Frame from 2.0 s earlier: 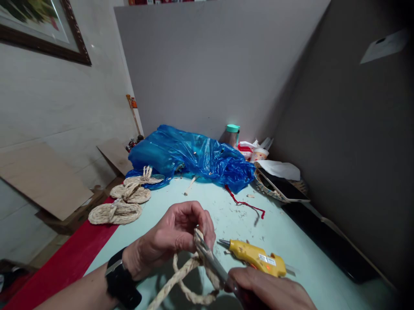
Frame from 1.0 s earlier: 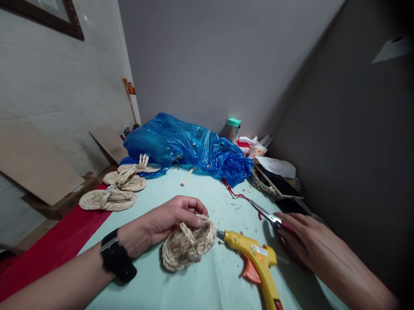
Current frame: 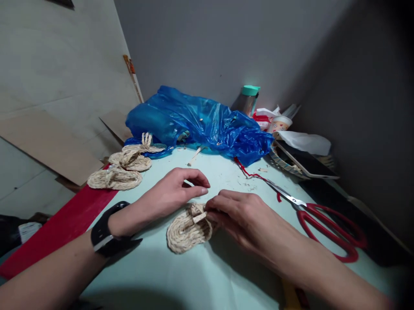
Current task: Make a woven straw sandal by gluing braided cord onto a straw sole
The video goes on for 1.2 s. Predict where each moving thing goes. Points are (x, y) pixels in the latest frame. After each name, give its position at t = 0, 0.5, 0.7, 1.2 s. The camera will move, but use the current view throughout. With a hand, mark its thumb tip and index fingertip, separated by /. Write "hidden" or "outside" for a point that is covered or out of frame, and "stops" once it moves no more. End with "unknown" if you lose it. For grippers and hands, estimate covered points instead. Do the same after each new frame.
left hand: (209, 192)/(213, 193) (203, 217)/(214, 203) (201, 222)/(216, 201) (200, 221)/(219, 225)
right hand: (213, 215)/(210, 225) (214, 216)/(204, 220) (212, 214)/(205, 218) (221, 209)/(221, 221)

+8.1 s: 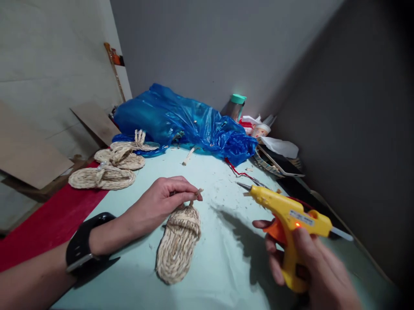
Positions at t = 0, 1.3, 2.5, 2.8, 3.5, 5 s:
woven straw sandal: (179, 243) (180, 245) (184, 247) (184, 249) (188, 247) hidden
left hand: (197, 194)/(203, 202) (191, 215)/(201, 219) (188, 229)/(202, 219) (178, 231)/(194, 227) (168, 247)/(203, 229) unknown

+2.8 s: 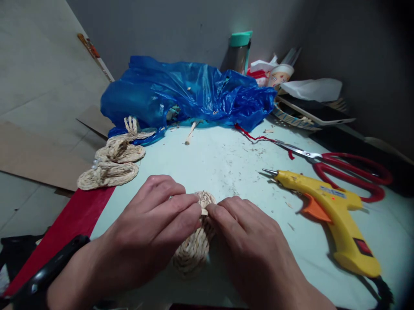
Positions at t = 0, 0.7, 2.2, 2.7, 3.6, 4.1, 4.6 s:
woven straw sandal: (197, 239) (201, 237) hidden hidden (243, 304) (227, 286) (230, 303)
left hand: (187, 220)/(204, 213) (175, 241)/(215, 215) unknown
right hand: (217, 215)/(207, 222) (219, 222)/(208, 230) unknown

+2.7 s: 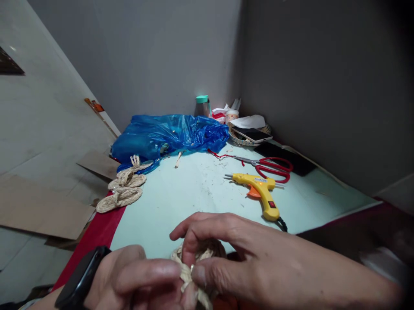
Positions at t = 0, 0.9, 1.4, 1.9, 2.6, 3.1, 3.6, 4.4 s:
woven straw sandal: (194, 274) (197, 220) (196, 226) (197, 232) (196, 235) (193, 235) (181, 232) (181, 232)
right hand: (193, 265)/(184, 275) (204, 217)/(206, 226) (209, 229)/(201, 218) (217, 203)/(225, 221) (202, 224)/(198, 226) (202, 221)/(201, 224) (182, 228)/(185, 229) (183, 223)/(186, 228)

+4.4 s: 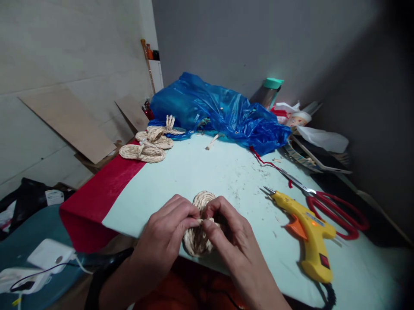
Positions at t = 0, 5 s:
woven straw sandal: (199, 226) (205, 219)
left hand: (191, 214)/(196, 229) (216, 202)/(219, 212)
right hand: (207, 219)/(208, 227) (228, 211)/(216, 201)

